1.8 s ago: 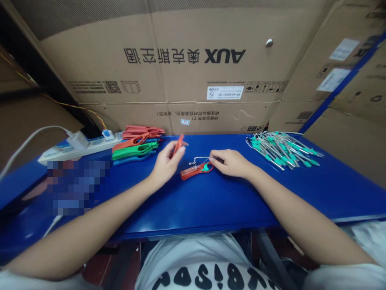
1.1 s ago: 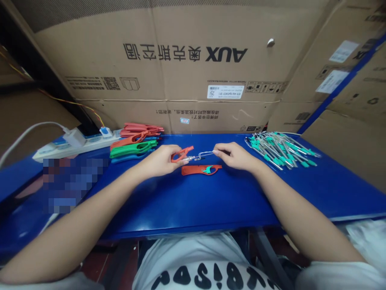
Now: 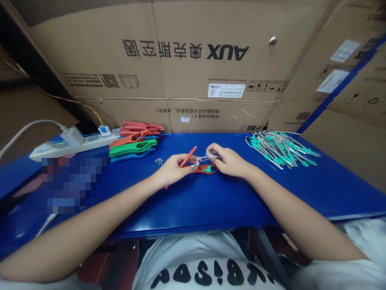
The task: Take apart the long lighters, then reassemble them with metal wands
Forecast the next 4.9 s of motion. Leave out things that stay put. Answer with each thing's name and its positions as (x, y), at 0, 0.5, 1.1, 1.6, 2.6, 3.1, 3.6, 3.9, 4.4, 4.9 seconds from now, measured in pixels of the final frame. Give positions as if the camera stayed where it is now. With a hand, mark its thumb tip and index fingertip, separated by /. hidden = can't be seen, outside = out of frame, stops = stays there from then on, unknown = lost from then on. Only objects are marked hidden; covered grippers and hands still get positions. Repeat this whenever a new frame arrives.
red lighter shell half: (182, 164) (184, 166) (191, 162) (193, 166) (196, 165) (188, 159) (133, 124) (138, 127) stops
red lighter shell half: (201, 169) (201, 169) (199, 170) (195, 171) (197, 169) (189, 163) (134, 128) (139, 131) stops
small igniter with wires: (198, 160) (207, 168) hidden hidden hidden hidden hidden hidden hidden hidden
green lighter shell half: (131, 147) (131, 147) (131, 147) (131, 147) (131, 147) (131, 147) (131, 147) (131, 147) (136, 147) (193, 166)
green lighter shell half: (131, 150) (131, 150) (131, 150) (131, 150) (131, 150) (131, 150) (131, 150) (131, 150) (136, 150) (193, 170)
left hand: (200, 168)/(200, 161) (190, 175)/(187, 173) (186, 174)/(199, 160) (195, 171)/(199, 161) (193, 173)/(195, 163) (176, 161)/(178, 157) (134, 127)/(130, 119) (137, 142)/(132, 130) (133, 154)/(135, 148) (187, 171)/(189, 166)

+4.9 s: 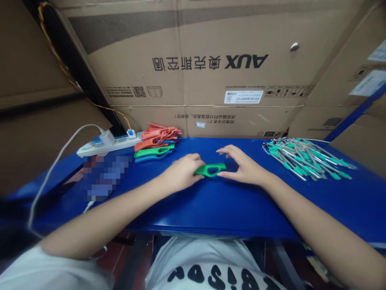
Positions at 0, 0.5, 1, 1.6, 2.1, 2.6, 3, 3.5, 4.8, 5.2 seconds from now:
green lighter shell half: (208, 168) (215, 170) (216, 165) (213, 167) (215, 164) (215, 164) (207, 159) stops
green lighter shell half: (208, 172) (215, 173) (215, 171) (217, 180) (218, 178) (214, 172) (205, 167) stops
metal wand with teal collar: hidden hidden hidden hidden hidden (267, 159) (233, 155) (228, 158) (224, 173) (224, 169)
left hand: (202, 174)/(204, 169) (210, 176)/(212, 167) (209, 176)/(209, 165) (211, 172)/(210, 166) (212, 184)/(214, 176) (207, 175)/(209, 172) (199, 170)/(200, 169) (207, 169)/(207, 150) (206, 165)/(205, 162) (203, 165)/(205, 164)
right hand: (219, 175)/(216, 155) (224, 178)/(227, 173) (229, 159)/(229, 162) (230, 165)/(237, 168) (279, 156)/(281, 156) (259, 153)/(260, 152) (235, 160)/(235, 158) (231, 164)/(230, 161) (225, 175)/(217, 176) (224, 172)/(223, 170)

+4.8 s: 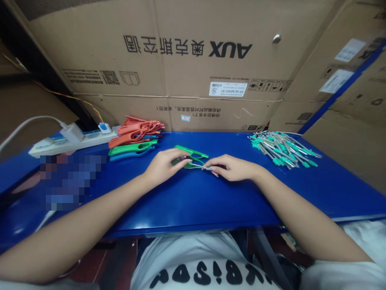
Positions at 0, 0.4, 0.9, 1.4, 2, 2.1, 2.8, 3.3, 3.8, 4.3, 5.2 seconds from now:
green lighter shell half: (189, 164) (191, 164) (191, 163) (191, 164) (192, 165) (192, 165) (192, 170) stops
left hand: (191, 161)/(190, 157) (188, 161)/(190, 160) (186, 163)/(189, 163) (187, 164)/(190, 164) (188, 163)/(190, 164) (189, 163)/(190, 164) (191, 167)/(192, 167) (191, 167)/(191, 168) (192, 168)/(193, 169) (191, 168)/(192, 170) (191, 177)/(191, 170)
right hand: (211, 170)/(203, 171) (209, 167)/(208, 165) (210, 167)/(209, 166) (214, 167)/(215, 167) (216, 167)/(216, 167) (215, 168)/(214, 167) (206, 172)/(206, 170) (207, 172)/(209, 170) (207, 172)/(207, 173) stops

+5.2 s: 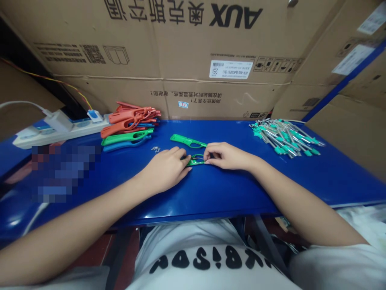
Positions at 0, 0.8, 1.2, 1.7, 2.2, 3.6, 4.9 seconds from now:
metal wand with teal collar: (209, 160) (212, 160) (212, 159) (212, 159) (212, 159) (230, 152) (229, 162)
left hand: (190, 168)/(189, 159) (192, 165)/(194, 158) (193, 160)/(194, 160) (193, 169)/(197, 164) (191, 170)/(196, 168) (190, 168)/(201, 164) (185, 165)/(198, 162)
right hand: (207, 162)/(206, 163) (208, 168)/(207, 166) (209, 168)/(205, 165) (209, 167)/(204, 165) (208, 167)/(203, 165) (205, 161)/(203, 163) (258, 136)/(256, 134)

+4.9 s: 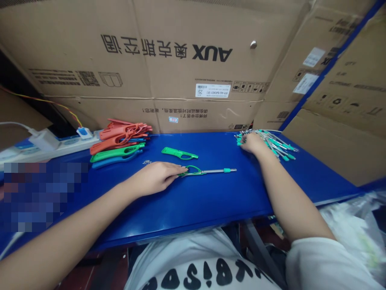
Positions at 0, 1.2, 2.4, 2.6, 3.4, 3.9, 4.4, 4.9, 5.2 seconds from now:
teal plastic trigger: (240, 141) (211, 152) (190, 173) stops
green lighter shell half: (187, 172) (184, 172) (181, 175) stops
left hand: (177, 176)/(189, 173) (185, 176)/(186, 169) (185, 182)/(185, 173) (185, 182)/(185, 173) (185, 182)/(184, 173) (185, 182)/(185, 168) (187, 179)/(187, 172) stops
right hand: (243, 146)/(241, 144) (210, 151)/(215, 156) (197, 173)/(196, 176) (195, 173)/(194, 175) (194, 174)/(195, 177) (196, 175)/(197, 178) (193, 176)/(192, 177) (196, 177)/(192, 175) (196, 177)/(192, 179)

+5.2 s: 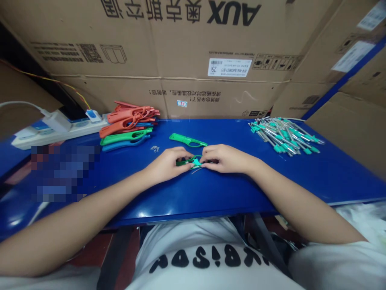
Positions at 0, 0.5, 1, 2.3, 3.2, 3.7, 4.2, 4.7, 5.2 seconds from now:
small igniter with wires: hidden hidden hidden (245, 131) (183, 140) (186, 142) (190, 151) stops
left hand: (194, 165)/(196, 160) (194, 164)/(198, 158) (194, 163)/(197, 155) (192, 163)/(197, 155) (190, 144)/(188, 147) (186, 142)/(187, 151) (192, 153)/(192, 152) stops
right hand: (204, 165)/(200, 167) (205, 165)/(202, 166) (206, 162)/(203, 165) (245, 135)/(248, 135) (199, 169)/(197, 168) (198, 149)/(201, 149) (198, 157)/(198, 156) (199, 154)/(198, 154) (199, 153)/(200, 146)

